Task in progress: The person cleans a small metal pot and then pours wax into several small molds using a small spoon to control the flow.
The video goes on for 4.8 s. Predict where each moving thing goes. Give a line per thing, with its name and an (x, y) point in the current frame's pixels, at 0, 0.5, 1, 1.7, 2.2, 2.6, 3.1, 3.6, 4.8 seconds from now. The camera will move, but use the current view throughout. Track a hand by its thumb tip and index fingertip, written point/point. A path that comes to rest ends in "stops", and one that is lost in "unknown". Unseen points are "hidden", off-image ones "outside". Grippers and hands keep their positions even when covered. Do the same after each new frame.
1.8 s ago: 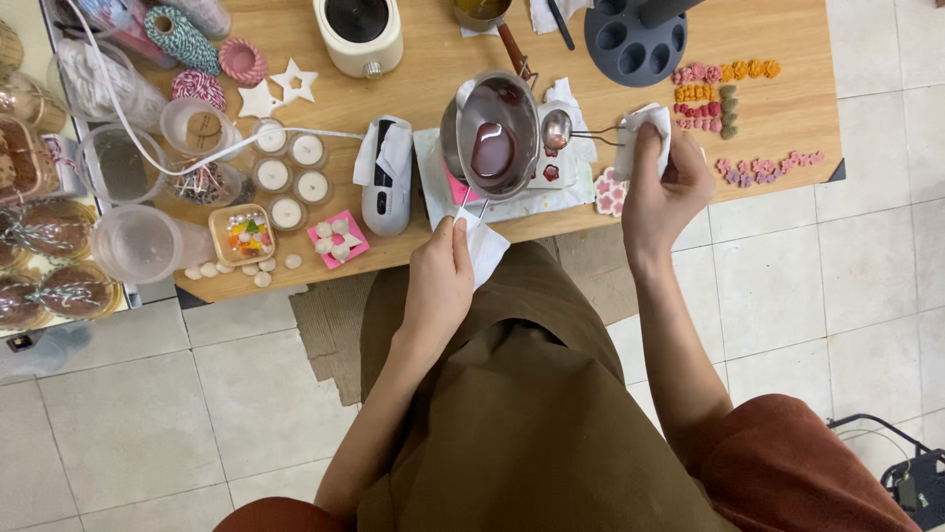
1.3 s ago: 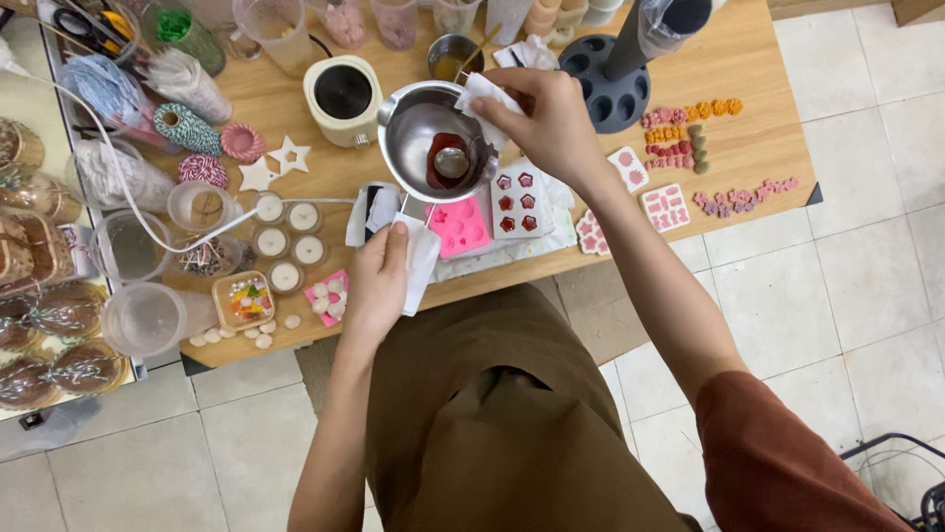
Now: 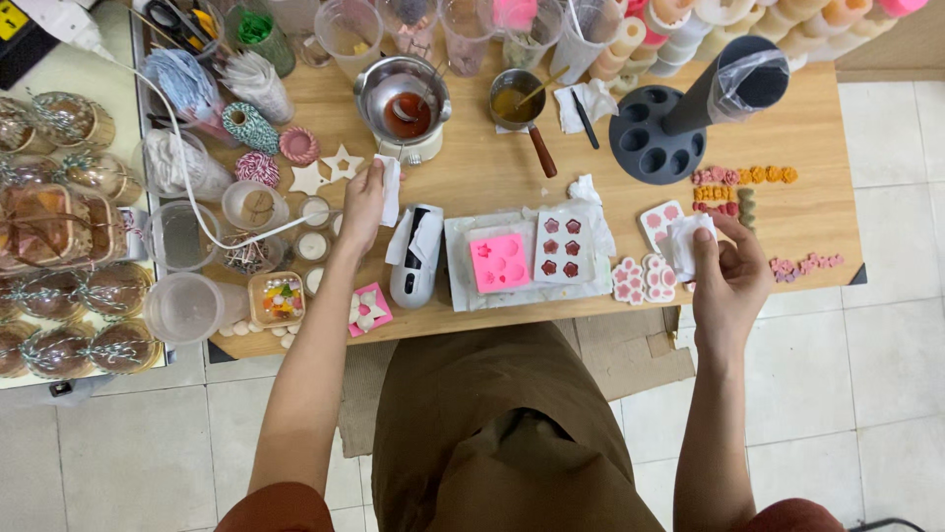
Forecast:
flat white tissue: (388, 191) (390, 193) (334, 202) (316, 285) (318, 285) (318, 290) (323, 289) (334, 283) (478, 333)
folded, crumpled white tissue: (690, 244) (687, 250) (651, 225) (449, 173) (430, 174) (425, 179) (435, 178) (499, 137) (573, 338)
left hand: (376, 161)/(401, 177) (375, 164)/(397, 180) (313, 194)/(323, 201) (286, 282)/(307, 285) (288, 283)/(314, 292) (290, 288)/(313, 290) (293, 289)/(316, 286) (305, 280)/(326, 288) (459, 316)/(466, 322)
right hand: (703, 233)/(707, 216) (703, 239)/(707, 224) (657, 220)/(669, 195) (455, 159)/(463, 162) (424, 167)/(430, 178) (427, 166)/(427, 176) (435, 167)/(436, 174) (512, 136)/(509, 146) (589, 341)/(581, 327)

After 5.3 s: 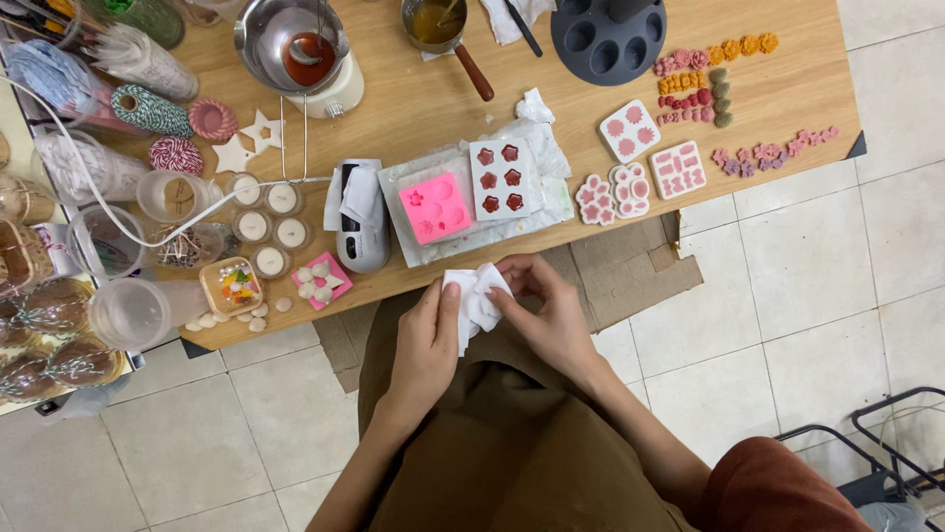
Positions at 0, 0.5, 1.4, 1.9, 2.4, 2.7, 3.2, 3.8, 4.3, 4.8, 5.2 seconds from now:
flat white tissue: (459, 307) (460, 305) (411, 254) (432, 263) (460, 284) (466, 284) (483, 288) (476, 280) (469, 280) (486, 298) (494, 295)
folded, crumpled white tissue: (484, 296) (485, 299) (440, 244) (460, 255) (491, 282) (497, 283) (510, 287) (505, 276) (501, 263) (516, 278) (615, 117)
paw-shaped white and pink mold: (595, 199) (595, 199) (595, 199) (595, 199) (595, 199) (595, 199) (598, 183) (582, 135) stops
left hand: (455, 285)/(464, 278) (467, 298)/(462, 277) (413, 244)/(413, 239) (434, 251)/(435, 254) (464, 277)/(462, 264) (473, 276)/(471, 265) (488, 280)/(483, 264) (480, 272)/(474, 252) (470, 261)/(478, 255) (479, 276)/(482, 268) (471, 276)/(474, 266)
right hand: (493, 294)/(497, 272) (491, 302)/(496, 281) (587, 133)/(585, 121) (569, 203)/(571, 192) (646, 235)/(647, 225) (630, 234)/(626, 229) (616, 213)/(602, 211) (606, 172)/(601, 169) (524, 276)/(530, 246) (533, 276)/(533, 266) (624, 110)/(628, 104)

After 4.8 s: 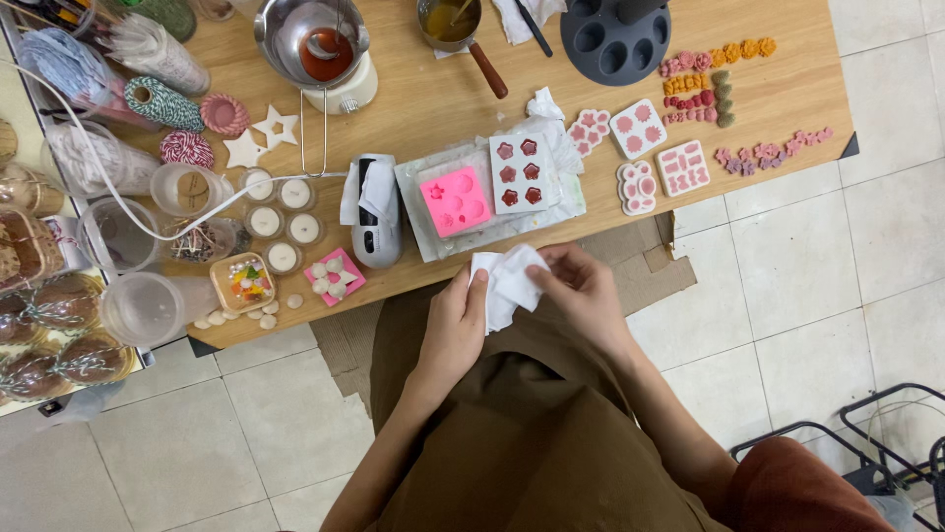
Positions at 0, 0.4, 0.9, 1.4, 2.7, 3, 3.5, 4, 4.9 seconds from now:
folded, crumpled white tissue: (518, 276) (616, 114) (544, 120) (545, 120) (487, 113) (479, 126) (481, 137) stops
left hand: (482, 273)/(485, 265) (474, 274)/(476, 264) (463, 268)/(465, 262) (467, 271)/(470, 271) (461, 271)/(464, 277) (454, 271)/(459, 272) stops
right hand: (536, 274)/(535, 263) (625, 108)/(630, 101) (557, 110)/(550, 120) (558, 113)/(551, 121) (491, 96)/(484, 92) (479, 111)/(471, 108) (479, 136)/(473, 128) (478, 134)/(472, 127) (486, 137)/(474, 125)

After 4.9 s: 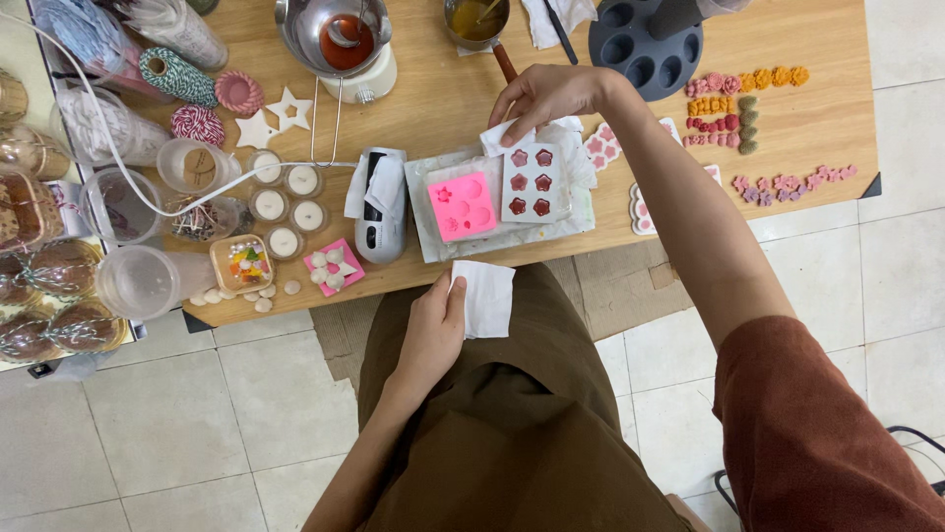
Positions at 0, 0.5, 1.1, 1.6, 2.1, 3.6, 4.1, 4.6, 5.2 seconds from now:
flat white tissue: (484, 299) (490, 300) (496, 303) (497, 304) stops
folded, crumpled white tissue: (503, 139) (523, 127) (561, 126) (580, 138) (596, 155) (610, 176) stops
white mold with six red flowers: (530, 182) (534, 178) (550, 177) (553, 182) (559, 189) stops
left hand: (461, 279)/(465, 273) (468, 280)/(471, 274) (478, 282)/(478, 272) (479, 285)/(479, 272) (483, 287)/(482, 276) stops
right hand: (507, 144)/(495, 130) (523, 133)/(513, 117) (562, 130)/(555, 118) (582, 140)/(580, 138) (598, 156)/(594, 166) (617, 175)/(601, 188) (605, 185)/(596, 193) stops

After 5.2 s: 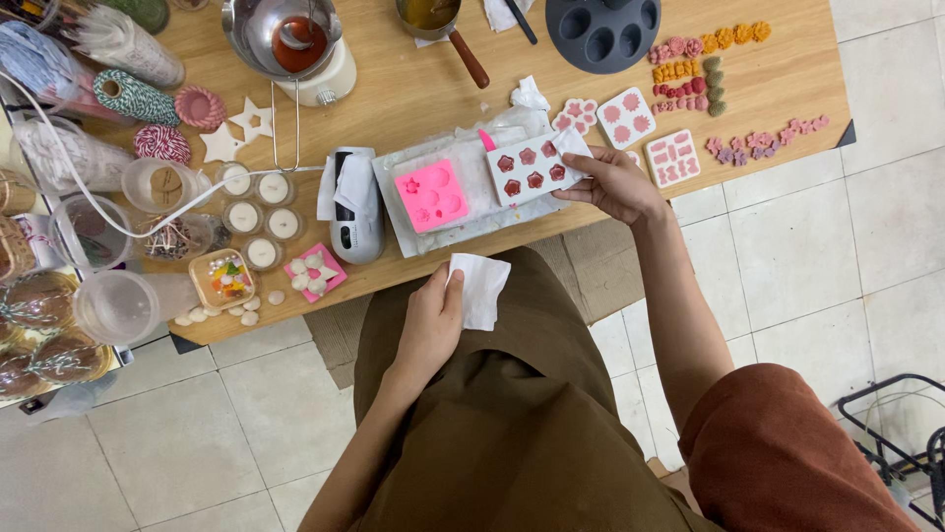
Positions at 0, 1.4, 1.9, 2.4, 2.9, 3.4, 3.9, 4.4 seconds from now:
flat white tissue: (480, 290) (519, 259) (523, 257) (524, 255) (523, 255) (523, 256) (522, 260) (525, 264)
folded, crumpled white tissue: (571, 148) (597, 174) (603, 180) (605, 179) (605, 177) (622, 180) (663, 205) (664, 230)
white mold with six red flowers: (532, 168) (553, 184) (558, 188) (559, 188) (561, 187) (577, 185) (623, 198) (631, 216)
left hand: (458, 272)/(460, 263) (508, 236)/(508, 241) (515, 233)/(512, 238) (516, 232)/(515, 238) (515, 232)/(515, 236) (515, 234)/(513, 240) (516, 239)/(517, 228) (519, 242)/(507, 254)
right hand: (570, 156)/(561, 163) (591, 182)/(576, 179) (596, 188)/(583, 185) (598, 187)/(584, 183) (601, 186)/(587, 180) (618, 189)/(604, 183) (658, 210)/(643, 197) (658, 233)/(648, 221)

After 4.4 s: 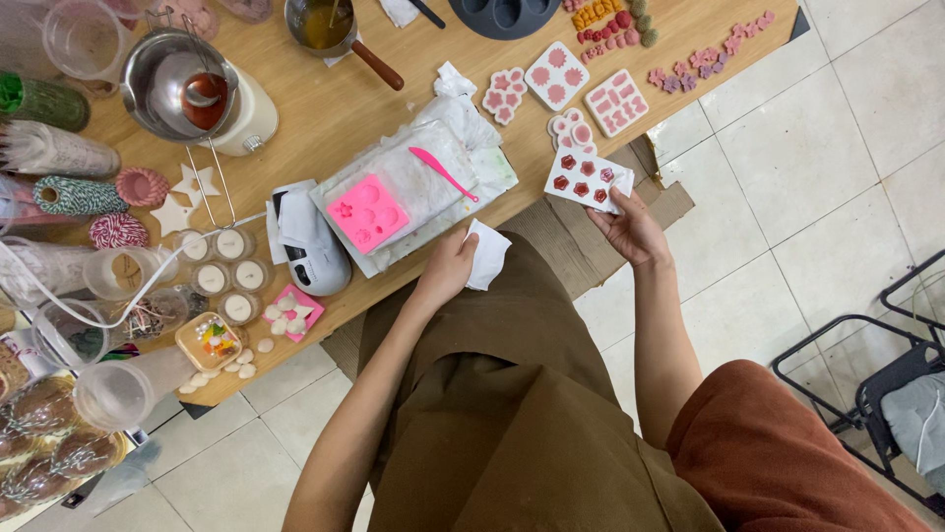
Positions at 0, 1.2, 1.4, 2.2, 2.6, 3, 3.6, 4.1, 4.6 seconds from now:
flat white tissue: (487, 254) (486, 256) (485, 257) (487, 256) (485, 256) (484, 257) (483, 260) (493, 258) (422, 245)
folded, crumpled white tissue: (622, 185) (577, 202) (575, 204) (566, 206) (560, 195) (555, 186) (553, 186) (584, 196) (610, 120)
white mold with six red flowers: (585, 179) (550, 182) (549, 182) (542, 177) (537, 168) (530, 161) stops
left hand: (474, 234)/(468, 249) (473, 236)/(467, 251) (473, 236)/(467, 252) (474, 236)/(471, 247) (472, 236)/(469, 247) (471, 237)/(464, 253) (471, 241)/(465, 258) (479, 240)/(477, 253) (380, 232)/(410, 218)
right hand: (615, 189)/(604, 179) (572, 201)/(566, 193) (571, 203)/(566, 197) (563, 205)/(563, 205) (559, 198)/(558, 197) (556, 192)/(554, 192) (554, 193)/(548, 195) (591, 202)/(589, 202) (625, 136)/(615, 126)

